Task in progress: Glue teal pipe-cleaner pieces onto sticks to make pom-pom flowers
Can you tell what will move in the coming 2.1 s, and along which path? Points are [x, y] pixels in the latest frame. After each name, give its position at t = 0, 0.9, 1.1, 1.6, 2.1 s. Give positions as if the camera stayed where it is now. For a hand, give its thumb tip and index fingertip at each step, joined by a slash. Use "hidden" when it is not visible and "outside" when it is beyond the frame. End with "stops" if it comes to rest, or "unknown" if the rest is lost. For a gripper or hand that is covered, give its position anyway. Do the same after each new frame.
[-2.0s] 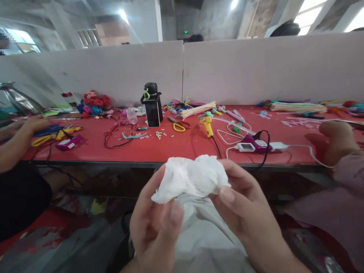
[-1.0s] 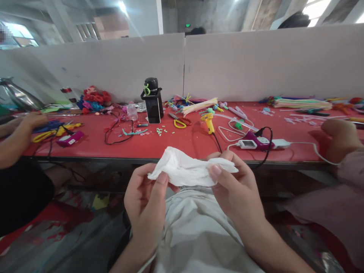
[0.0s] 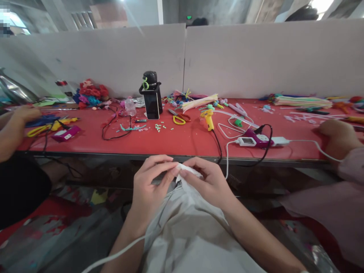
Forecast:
white tissue: [185, 171] [178, 174] [179, 178] [179, 185] hidden
left hand: [174, 169]/[178, 165] [180, 177]/[179, 164] [181, 182]/[184, 170] [177, 186]/[184, 180] [174, 194]/[175, 205]
right hand: [180, 171]/[182, 173] [182, 175]/[175, 177] [181, 174]/[179, 181] [179, 183]/[183, 192] [181, 199]/[188, 209]

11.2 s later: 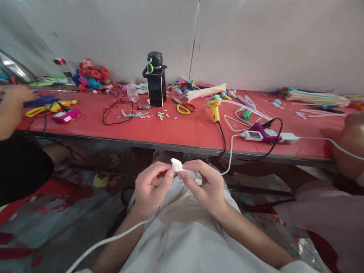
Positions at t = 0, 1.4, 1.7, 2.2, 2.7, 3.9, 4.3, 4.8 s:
white tissue: [177, 165] [180, 173] [176, 172] [176, 170] [177, 169] [180, 185] [179, 185] [183, 186]
left hand: [172, 170]/[175, 174] [170, 165]/[172, 169] [167, 163]/[170, 168] [173, 170]/[168, 162] [175, 170]/[174, 167] [178, 172]/[167, 165] [178, 171]/[168, 166] [179, 173]/[172, 166]
right hand: [182, 174]/[181, 172] [185, 167]/[188, 167] [185, 171]/[186, 173] [186, 171]/[183, 175] [185, 171]/[180, 175] [175, 172]/[174, 173] [178, 170]/[180, 174] [180, 167]/[185, 174]

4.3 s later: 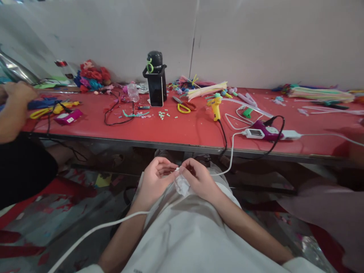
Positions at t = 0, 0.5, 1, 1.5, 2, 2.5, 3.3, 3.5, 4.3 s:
white tissue: [181, 184] [185, 184] [187, 180] [187, 178] [184, 173] [184, 165] [188, 179] [186, 174] [188, 175]
left hand: [180, 170]/[170, 165] [181, 172]/[174, 164] [182, 167]/[176, 162] [184, 169]/[179, 160] [182, 165]/[183, 165] [179, 167]/[183, 156] [182, 175]/[177, 182] [179, 169]/[177, 181] [180, 178]/[185, 168]
right hand: [180, 169]/[182, 173] [182, 165]/[187, 173] [184, 163]/[179, 164] [186, 162]/[187, 160] [188, 162]/[185, 163] [182, 170]/[178, 164] [185, 175]/[186, 188] [185, 172]/[189, 183] [189, 179]/[189, 176]

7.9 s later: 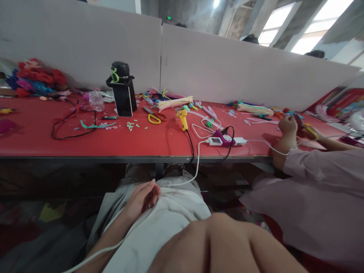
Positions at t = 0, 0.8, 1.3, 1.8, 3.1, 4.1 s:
white tissue: hidden hidden hidden [168, 184] [143, 185] [132, 184]
left hand: [159, 181]/[160, 194] [157, 180]/[160, 195] [160, 179]/[160, 195] [149, 180]/[149, 187] [141, 193]/[141, 184] [124, 182]/[123, 176]
right hand: [284, 126]/[285, 122] [303, 139]/[270, 148] [325, 124]/[279, 134] [161, 192]/[164, 184] [142, 197]/[147, 185] [148, 187]/[147, 186]

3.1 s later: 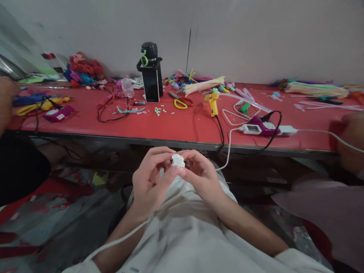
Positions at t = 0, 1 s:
white tissue: [178, 161] [166, 159]
left hand: [177, 167]/[177, 159] [160, 156]/[158, 151]
right hand: [177, 171]/[180, 162] [182, 163]/[179, 164]

